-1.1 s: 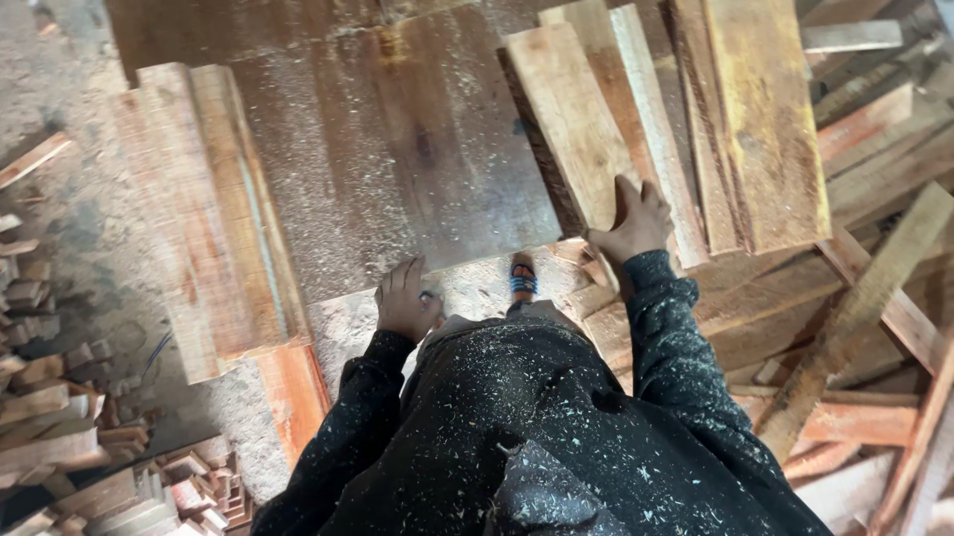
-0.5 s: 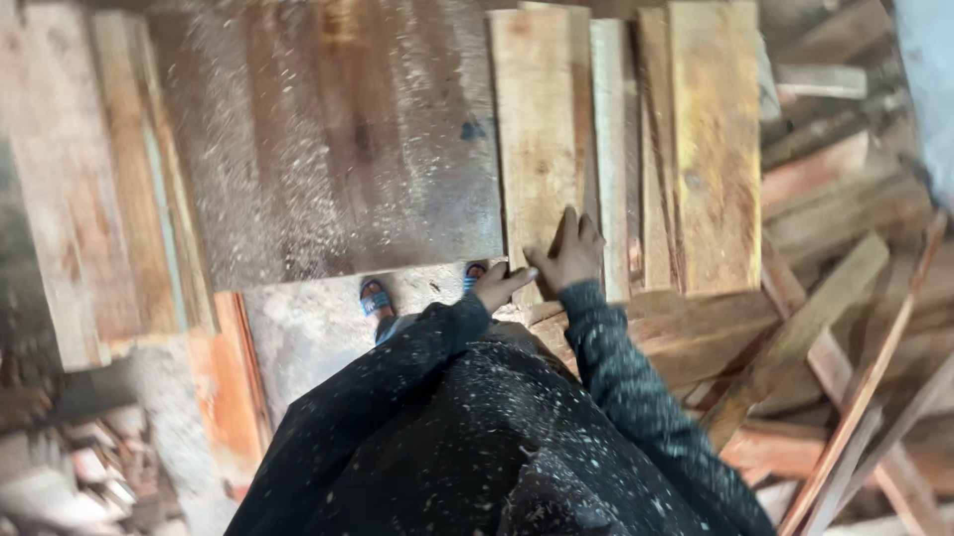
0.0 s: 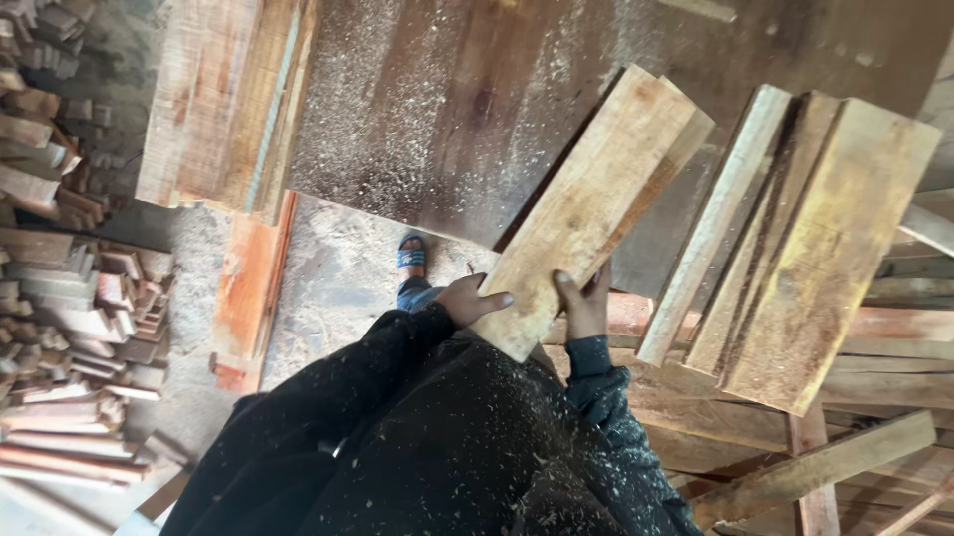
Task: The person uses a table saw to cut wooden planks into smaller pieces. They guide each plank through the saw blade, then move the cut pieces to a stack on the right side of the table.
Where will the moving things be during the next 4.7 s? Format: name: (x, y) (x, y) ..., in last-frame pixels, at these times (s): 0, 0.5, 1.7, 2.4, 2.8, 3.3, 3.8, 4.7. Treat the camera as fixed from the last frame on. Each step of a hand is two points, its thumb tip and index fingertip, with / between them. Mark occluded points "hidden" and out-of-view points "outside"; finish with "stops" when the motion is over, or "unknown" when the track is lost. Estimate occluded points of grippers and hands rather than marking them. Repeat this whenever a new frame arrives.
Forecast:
pair of wide light wooden planks: (586, 208) (440, 161) (413, 110) (401, 113) (416, 131) (395, 81) (335, 46) (367, 71)
left hand: (512, 301)/(503, 289) (371, 248)/(375, 238) (398, 245)/(395, 221) (348, 235)/(376, 212) (336, 265)/(363, 219) (295, 220)/(265, 185) (366, 180)/(284, 114) (370, 202)/(314, 126)
right hand: (556, 276)/(604, 251) (436, 248)/(462, 195) (584, 322)/(592, 311) (504, 258)/(502, 238) (449, 180)/(430, 179) (409, 149)/(404, 161) (382, 229)/(384, 206) (687, 333)/(720, 333)

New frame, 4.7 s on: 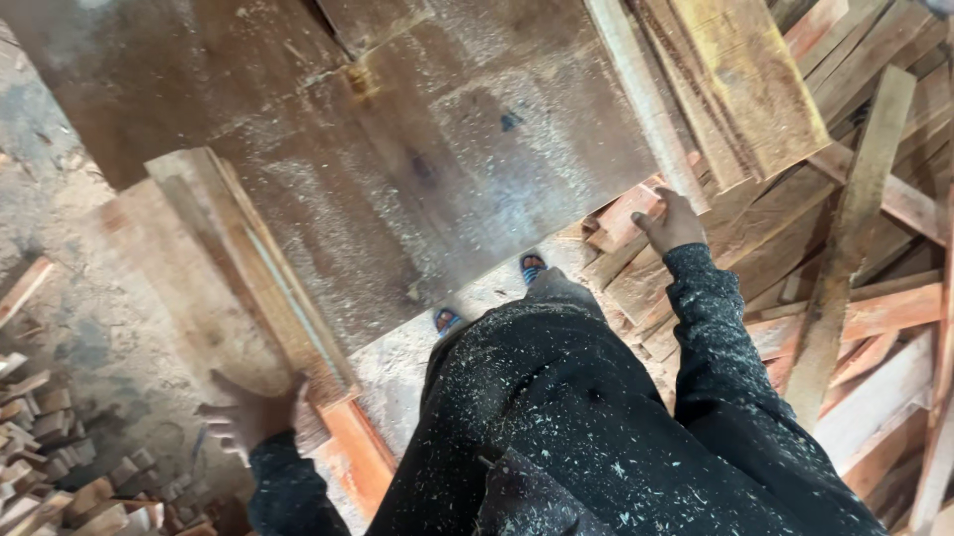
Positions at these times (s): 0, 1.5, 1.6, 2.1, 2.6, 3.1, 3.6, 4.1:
pair of wide light wooden planks: (201, 295) (215, 291) (216, 292) (238, 291) (234, 323) stops
narrow pale wooden strip: (641, 89) (263, 255) (261, 257) (280, 264) (287, 281) stops
left hand: (305, 377)/(206, 374) (205, 412)/(179, 413) (208, 411)/(184, 414) (214, 467)/(206, 453) (435, 387)/(445, 374) (424, 398)/(427, 394) (427, 426)/(428, 417) (473, 452)/(466, 435)
right hand: (634, 218)/(660, 189) (268, 380)/(293, 322) (258, 386)/(284, 325) (281, 381)/(284, 330) (530, 334)/(539, 318) (547, 325)/(558, 302) (519, 368)/(532, 343) (522, 374)/(519, 351)

